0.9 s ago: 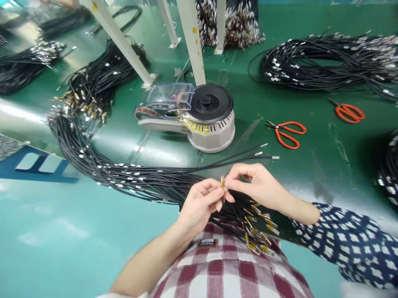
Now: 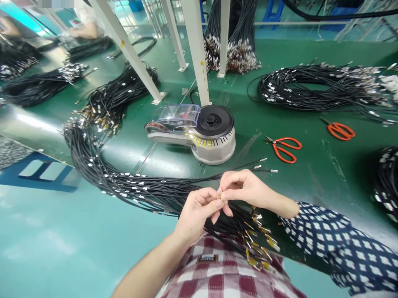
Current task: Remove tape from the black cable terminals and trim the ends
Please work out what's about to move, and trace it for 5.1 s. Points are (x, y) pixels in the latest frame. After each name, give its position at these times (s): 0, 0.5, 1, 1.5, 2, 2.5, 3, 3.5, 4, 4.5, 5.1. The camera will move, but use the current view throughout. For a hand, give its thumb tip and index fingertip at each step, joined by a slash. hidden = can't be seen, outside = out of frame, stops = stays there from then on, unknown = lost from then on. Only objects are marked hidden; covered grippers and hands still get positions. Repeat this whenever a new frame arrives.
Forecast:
black cable with metal terminal: (220, 195) (247, 235) hidden hidden hidden hidden hidden hidden hidden hidden hidden
black cable with metal terminal: (257, 161) (256, 161) (253, 192) (224, 189) (212, 191) (208, 192) (220, 194) (229, 194) (232, 199) (233, 198) (231, 195)
small yellow tape piece: hidden hidden hidden hidden (208, 146) (232, 199) (237, 198) (243, 197) (234, 200) (234, 199) (233, 197)
left hand: (226, 199)/(223, 206) (246, 230)/(244, 234) (247, 202)/(246, 186) (229, 192)/(225, 194) (219, 194)/(215, 198) (220, 193)/(222, 194) (237, 194)/(231, 201) (237, 200)/(231, 188) (239, 206)/(236, 188) (240, 205)/(237, 188) (234, 195)/(237, 188)
right hand: (220, 197)/(222, 195) (254, 164)/(251, 164) (256, 185)/(259, 188) (256, 219)/(252, 223) (206, 143)/(210, 153) (228, 191)/(239, 207) (239, 184)/(236, 194) (244, 196)/(245, 202) (235, 198)/(240, 206) stops

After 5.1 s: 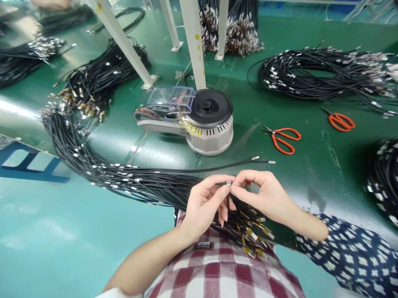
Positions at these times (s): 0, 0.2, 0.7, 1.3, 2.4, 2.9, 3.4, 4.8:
red-handled scissors: (282, 137) (282, 137) (282, 137) (282, 137) (282, 137) (282, 137) (283, 143) (300, 217)
black cable with metal terminal: (228, 186) (229, 187) (228, 187) (226, 192) (247, 216) hidden hidden hidden
black cable with metal terminal: (250, 159) (250, 159) (250, 159) (250, 159) (258, 158) (254, 175) (252, 193) (252, 207)
small yellow tape piece: (230, 189) (230, 188) (228, 187) (226, 193) (247, 213) hidden hidden hidden
left hand: (231, 186)/(234, 179) (234, 191)/(230, 181) (232, 190)/(226, 196) (234, 195)/(224, 196) (251, 219)/(246, 219) (239, 191)/(242, 179) (256, 198)/(258, 194) (254, 207)/(254, 210)
right hand: (231, 187)/(236, 196) (233, 187)/(236, 194) (229, 185)/(232, 191) (229, 191)/(234, 193) (258, 154)/(254, 156) (260, 170)/(264, 177) (287, 144)/(284, 140) (286, 222)/(307, 222)

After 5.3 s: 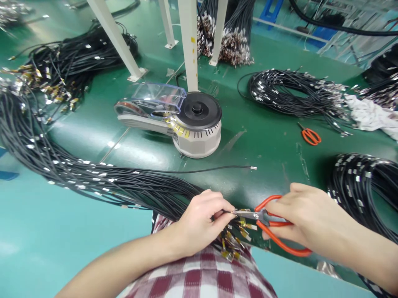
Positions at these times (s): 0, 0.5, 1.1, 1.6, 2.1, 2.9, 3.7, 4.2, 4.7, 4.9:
red-handled scissors: (275, 222) (268, 223) (277, 158) (273, 155) stops
black cable with metal terminal: (233, 213) (233, 214) (219, 192) (199, 191) (191, 191) (200, 192) (199, 186) (207, 196) (207, 190) (206, 190)
small yellow tape piece: hidden hidden hidden hidden (179, 134) (216, 195) (215, 189) (221, 188) (210, 192) (210, 191)
left hand: (232, 211)/(234, 215) (232, 214)/(233, 217) (216, 194)/(221, 194) (206, 190)/(202, 192) (200, 192)/(195, 195) (217, 195)/(209, 193) (214, 186)/(207, 192) (213, 198)/(211, 187) (212, 195)/(211, 179) (213, 195)/(211, 179)
right hand: (263, 222)/(286, 224) (259, 230)/(280, 225) (268, 157)/(281, 159) (227, 156)/(223, 154) (176, 137)/(179, 147) (211, 178)/(227, 208) (216, 184)/(214, 189) (220, 187)/(223, 193) (211, 190)/(215, 195) (210, 189)/(214, 196)

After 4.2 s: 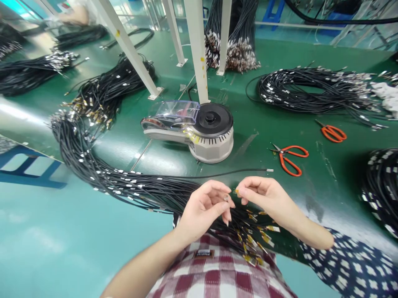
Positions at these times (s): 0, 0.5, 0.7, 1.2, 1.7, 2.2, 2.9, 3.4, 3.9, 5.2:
black cable with metal terminal: (226, 199) (225, 193) (225, 193) (225, 193) (225, 193) (224, 193) (224, 194) (224, 196) (224, 191) (236, 200)
small yellow tape piece: (238, 191) (228, 195) (227, 195) (226, 195) (225, 194) (224, 196) (224, 194) (224, 197) (223, 193) hidden
left hand: (231, 201)/(228, 190) (230, 198)/(227, 183) (230, 198)/(227, 183) (230, 198)/(227, 184) (229, 198)/(225, 189) (229, 197)/(224, 203) (229, 198)/(223, 203) (228, 200)/(227, 206) (228, 197)/(223, 201) (242, 201)/(243, 209)
right hand: (237, 190)/(240, 196) (228, 193)/(232, 199) (228, 193)/(232, 199) (226, 190)/(231, 198) (226, 193)/(228, 198) (224, 192)/(229, 196) (227, 192)/(229, 199) (223, 197)/(222, 197) (229, 178)/(225, 183) (233, 192)/(237, 203)

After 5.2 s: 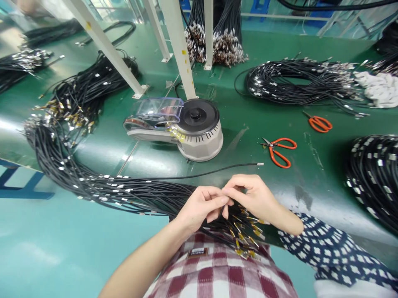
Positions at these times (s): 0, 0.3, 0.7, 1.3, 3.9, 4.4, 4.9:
black cable with metal terminal: (225, 196) (231, 205) (239, 225) hidden hidden hidden hidden
black cable with metal terminal: (254, 164) (254, 164) (260, 163) (229, 193) hidden hidden (229, 203)
left hand: (231, 197)/(233, 205) (230, 205)/(233, 209) (243, 226)/(235, 225) (235, 198)/(233, 197) unknown
right hand: (222, 188)/(227, 200) (240, 176)/(236, 179) (262, 164)/(263, 165) (224, 186)/(231, 193) outside unknown

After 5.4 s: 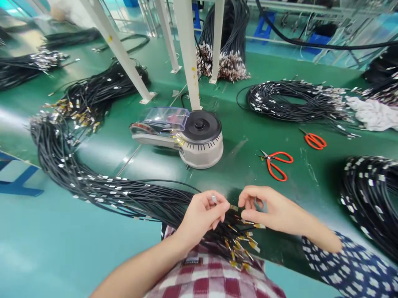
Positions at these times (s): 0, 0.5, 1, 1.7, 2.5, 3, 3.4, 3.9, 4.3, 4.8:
black cable with metal terminal: (215, 201) (223, 200) (225, 203) (225, 205) (222, 200) (219, 201) (219, 199) (218, 200) (219, 203) (215, 207)
small yellow tape piece: (234, 208) (238, 202) (228, 205) (226, 206) (223, 202) (220, 203) (220, 202) (218, 202) (219, 204) (215, 207)
left hand: (234, 201)/(226, 208) (231, 204)/(226, 193) (231, 210)/(229, 194) (230, 210)/(230, 195) (228, 208)/(219, 203) (226, 206)/(217, 208) (225, 206)/(215, 208) (222, 204)/(220, 209) (227, 211)/(217, 211) (222, 210)/(220, 218)
right hand: (240, 212)/(242, 212) (238, 202)/(240, 208) (228, 204)/(229, 209) (227, 205)/(231, 212) (226, 202)/(226, 207) (225, 201)/(223, 201) (224, 198)/(225, 204) (221, 199)/(223, 205) (222, 202)/(226, 209) (215, 207)/(216, 204)

